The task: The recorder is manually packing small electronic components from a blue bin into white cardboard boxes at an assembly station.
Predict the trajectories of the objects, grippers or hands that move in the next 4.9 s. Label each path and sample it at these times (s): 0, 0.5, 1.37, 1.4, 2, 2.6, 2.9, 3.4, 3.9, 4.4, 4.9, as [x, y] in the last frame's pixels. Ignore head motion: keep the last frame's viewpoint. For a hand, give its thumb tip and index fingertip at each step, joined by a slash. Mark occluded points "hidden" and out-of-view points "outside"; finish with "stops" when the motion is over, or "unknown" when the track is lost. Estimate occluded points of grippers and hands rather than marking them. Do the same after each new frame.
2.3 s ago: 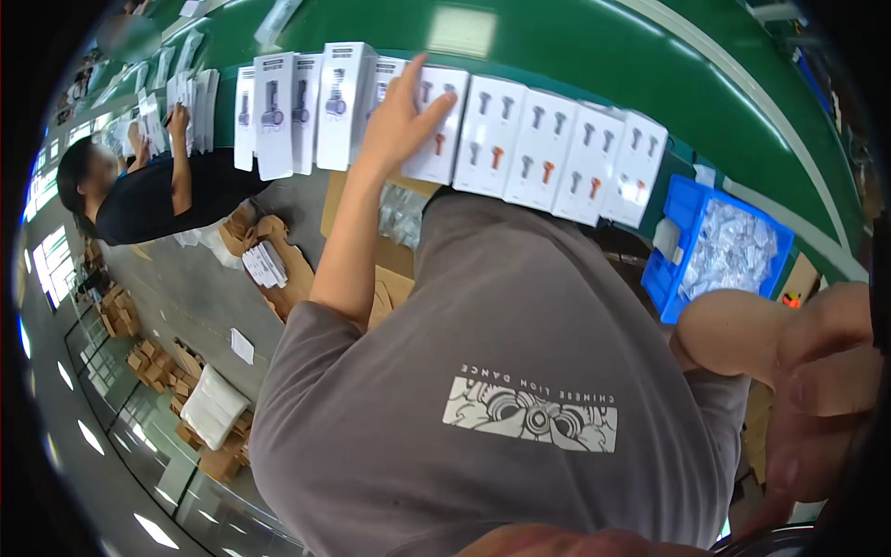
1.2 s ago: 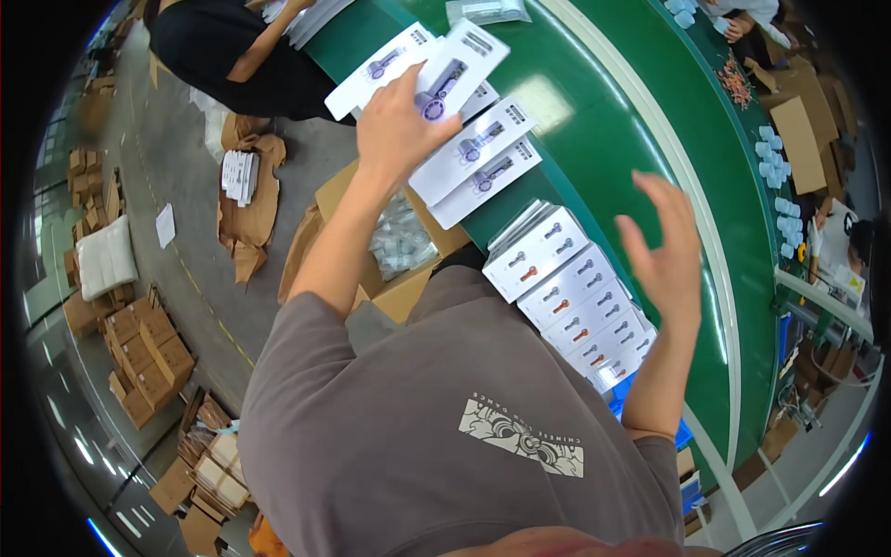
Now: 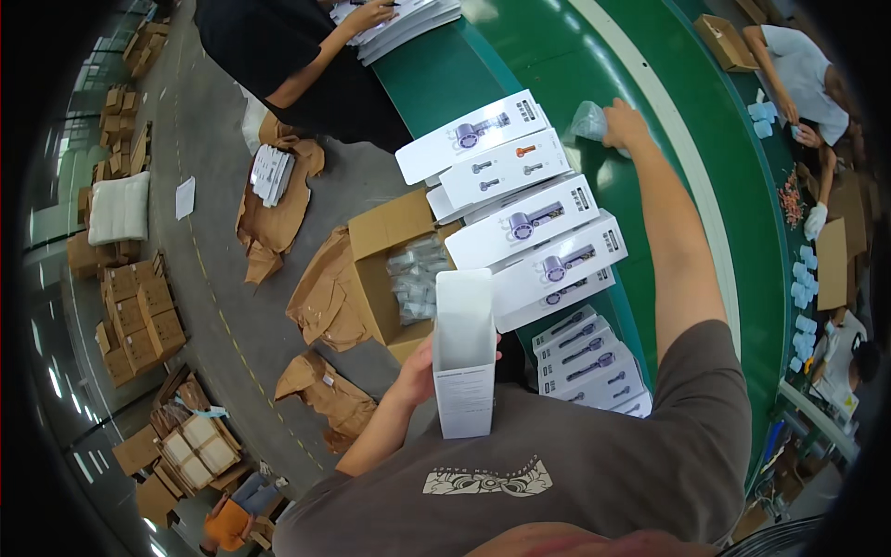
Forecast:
white product box: [465, 362] [543, 433] outside outside outside [572, 549] outside outside outside outside outside
bubble-wrapped handheld fan: [593, 123] [709, 430] outside outside outside [597, 549] outside hidden hidden hidden hidden
small clear accessory bag: hidden hidden hidden hidden hidden [619, 494] [647, 547] outside outside [579, 548] [566, 549]
left hand: [432, 342]/[482, 320] [524, 344]/[576, 348] [595, 550]/[610, 526] [594, 555]/[612, 529] [589, 556]/[615, 510] [581, 531]/[605, 500] [576, 554]/[604, 534] outside/[597, 541] outside/[594, 537] [563, 555]/[591, 527] outside/[584, 528]
right hand: [616, 130]/[615, 111] [759, 410]/[790, 342] outside outside [600, 551]/[606, 541] [616, 487]/[617, 487] [642, 549]/[644, 543] outside outside [584, 552]/[586, 549] outside

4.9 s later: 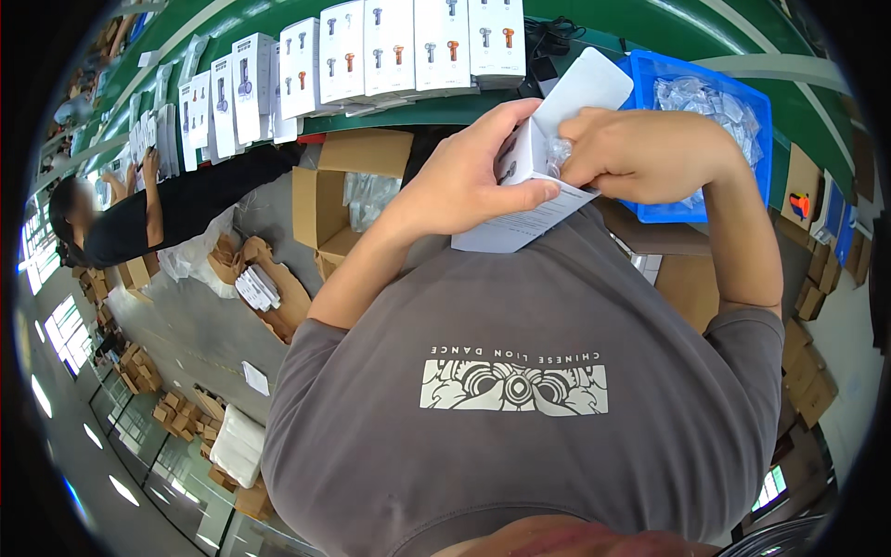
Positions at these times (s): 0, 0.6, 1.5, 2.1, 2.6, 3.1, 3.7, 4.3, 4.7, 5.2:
white product box: [529, 188] [537, 156] [548, 160] [541, 153] [515, 146] [402, 60] [493, 14] [489, 4] stops
white product box: [253, 88] [253, 88] [253, 88] [253, 88] [253, 88] [253, 88] [253, 88] [253, 88] [253, 88] [210, 81]
left hand: [548, 185]/[531, 110] [549, 166]/[531, 80] [555, 165]/[558, 123] [552, 143]/[532, 101] [540, 140]/[525, 83] [442, 75]/[415, 33] [411, 3]/[409, 12] [394, 315]/[408, 308] [384, 305]/[395, 297] [195, 166]/[211, 162]
right hand: [598, 186]/[592, 185] [583, 185]/[572, 144] [609, 61]/[601, 38] [571, 109]/[559, 88] [553, 112]/[538, 97] [519, 61]/[506, 17] [527, 17]/[538, 3] outside [279, 23]/[250, 31] [242, 52]/[210, 60]

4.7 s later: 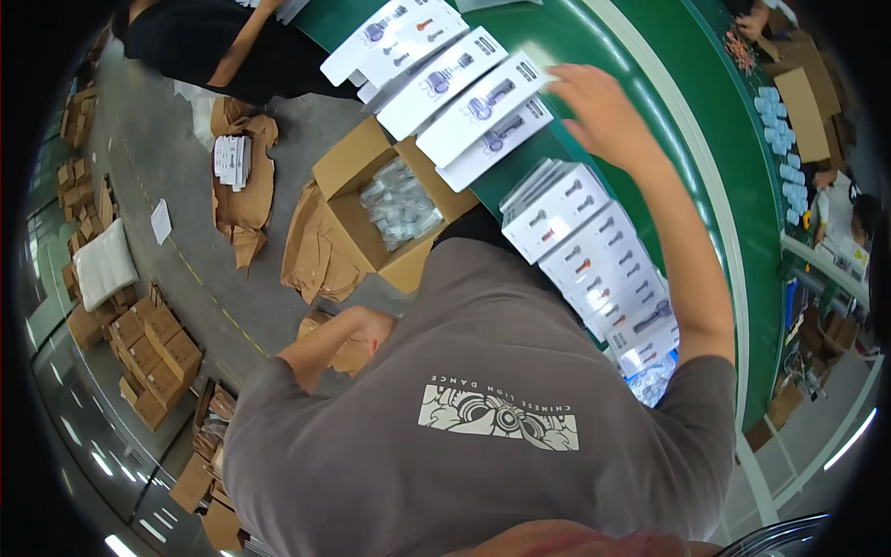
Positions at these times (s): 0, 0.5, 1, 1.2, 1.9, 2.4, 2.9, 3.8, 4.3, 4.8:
white product box: [484, 109] [488, 85] [391, 230] [397, 221] [547, 341] [599, 418] [607, 408] [599, 436] [596, 438] [611, 435]
bubble-wrapped handheld fan: [494, 3] [494, 3] [513, 1] [528, 21] [660, 320] [642, 435] [633, 405] hidden hidden [631, 428]
small clear accessory bag: hidden hidden hidden hidden hidden hidden [623, 381] [627, 432] hidden hidden
left hand: [392, 347]/[398, 340] [384, 152]/[391, 149] [340, 214]/[367, 174] [352, 205]/[376, 178] [553, 289]/[584, 251] [622, 413]/[633, 377] [620, 405]/[632, 370] [604, 444]/[637, 399] [598, 446]/[635, 410] [609, 429]/[640, 402]
right hand: [580, 119]/[562, 91] [546, 121]/[516, 68] [520, 1]/outside [538, 24]/[528, 9] [669, 318]/[699, 266] [623, 431]/[625, 421] [623, 379]/[622, 378] [636, 432]/[641, 438] [602, 449]/[602, 446] [648, 442]/[651, 433]

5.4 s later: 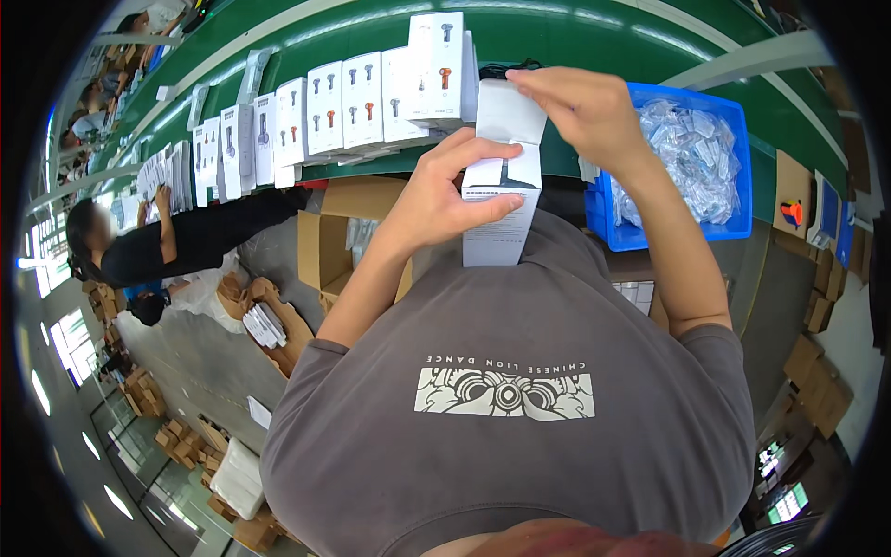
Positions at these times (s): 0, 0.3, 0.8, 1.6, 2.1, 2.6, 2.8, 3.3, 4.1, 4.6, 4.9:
white product box: [501, 195] [492, 196] [495, 197] [395, 82] stops
white product box: [235, 149] [235, 149] [235, 149] [235, 149] [237, 134] [180, 160] [215, 206] [213, 194] [379, 170] [506, 241] [500, 264]
bubble-wrapped handheld fan: [253, 77] [253, 77] [253, 77] [253, 77] [253, 77] [253, 77] [253, 77] [310, 47] outside [654, 190] [640, 227]
left hand: [516, 203]/[516, 157] [510, 190]/[495, 144] [520, 180]/[491, 127] [357, 54]/[340, 49] [251, 146]/[232, 153] [170, 195]/[189, 171] [198, 233]/[218, 218] [197, 210]/[220, 194] [315, 105]/[369, 90] [503, 163]/[528, 144] [505, 210]/[527, 175]
right hand: [531, 102]/[517, 78] [513, 141]/[498, 122] [515, 173]/[500, 159] [497, 70]/[503, 52] outside [217, 154]/[181, 135] [231, 137]/[218, 136] [308, 52]/[299, 51] [472, 1]/outside [698, 215]/[698, 178] [691, 276]/[697, 258]

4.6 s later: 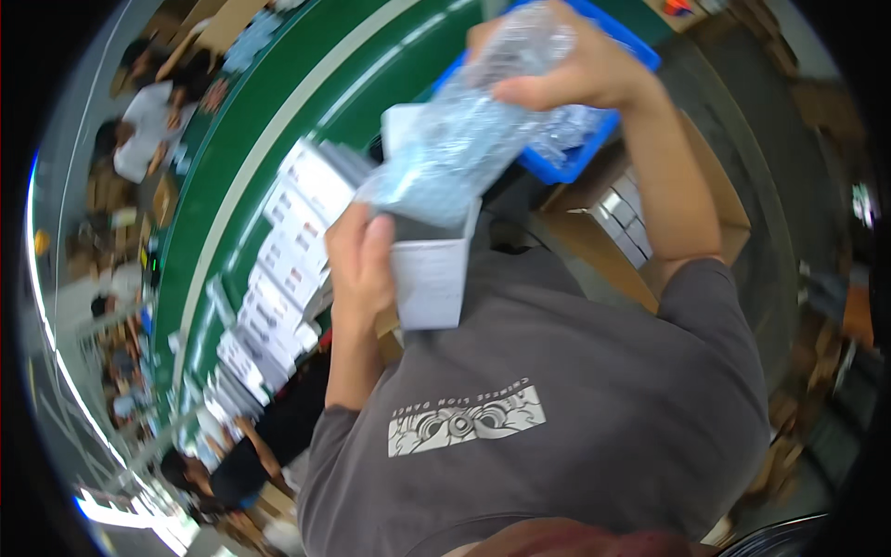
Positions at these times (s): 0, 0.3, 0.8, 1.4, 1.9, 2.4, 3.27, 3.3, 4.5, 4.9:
white product box: [432, 258] [446, 274] [427, 281] [391, 275] [419, 255] [433, 231] [445, 235] [446, 235] [431, 259] [442, 248]
bubble-wrapped handheld fan: [466, 125] [469, 164] [397, 245] [368, 279] [397, 265] [420, 234] hidden hidden hidden hidden
small clear accessory bag: hidden hidden hidden hidden [557, 108] [581, 95] [428, 201] [424, 209] hidden hidden
left hand: [376, 214]/[394, 184] [412, 239]/[413, 202] [385, 257]/[380, 221] [350, 299]/[328, 267] [412, 293]/[362, 261] [419, 252]/[375, 218] [420, 226]/[392, 199] [420, 226]/[393, 198] [391, 241]/[394, 219] [426, 237]/[423, 220]
right hand: [510, 102]/[488, 79] [543, 146]/[512, 133] [415, 233]/[408, 212] [540, 133]/[535, 115] [552, 101]/[553, 96] [573, 93]/[571, 85] [443, 186]/[430, 176] [435, 196]/[424, 186] [424, 217]/[414, 216] [395, 166]/[382, 162]

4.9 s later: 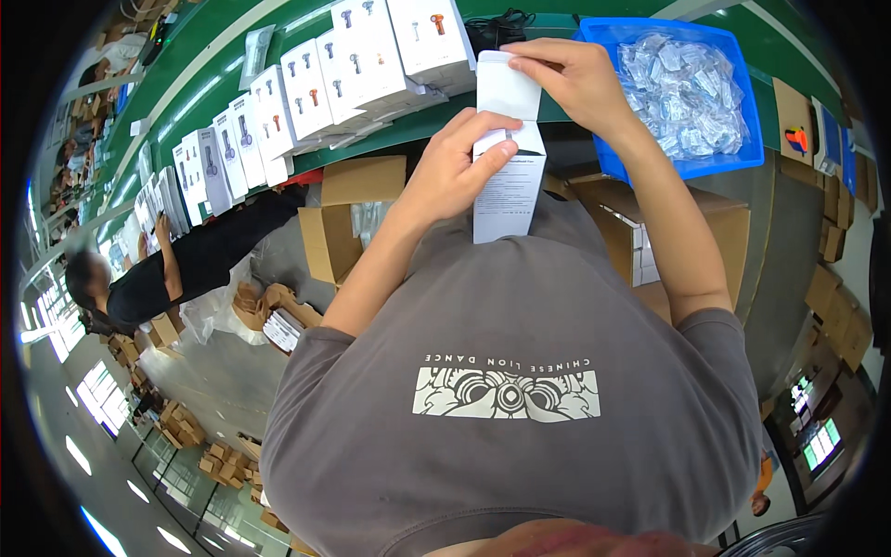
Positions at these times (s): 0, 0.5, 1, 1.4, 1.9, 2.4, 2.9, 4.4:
white product box: [507, 170] [500, 182] [486, 179] [303, 147] [321, 74] stops
white product box: [248, 139] [248, 139] [248, 139] [248, 139] [248, 139] [288, 125] [198, 131] [506, 157]
bubble-wrapped handheld fan: [256, 56] [256, 56] [256, 56] [256, 56] [256, 56] [295, 40] [146, 64] [505, 76]
left hand: [507, 150]/[511, 131] [509, 158]/[470, 115] [504, 176]/[471, 116] [298, 104]/[263, 84] [249, 104]/[250, 106] [305, 156]/[278, 157] [197, 186]/[195, 188] [453, 88]/[464, 70]
right hand: [526, 61]/[514, 46] [515, 137]/[502, 125] [510, 165]/[486, 154] outside outside [319, 24]/[305, 33] [168, 26]/[171, 35] [521, 103]/[511, 64]

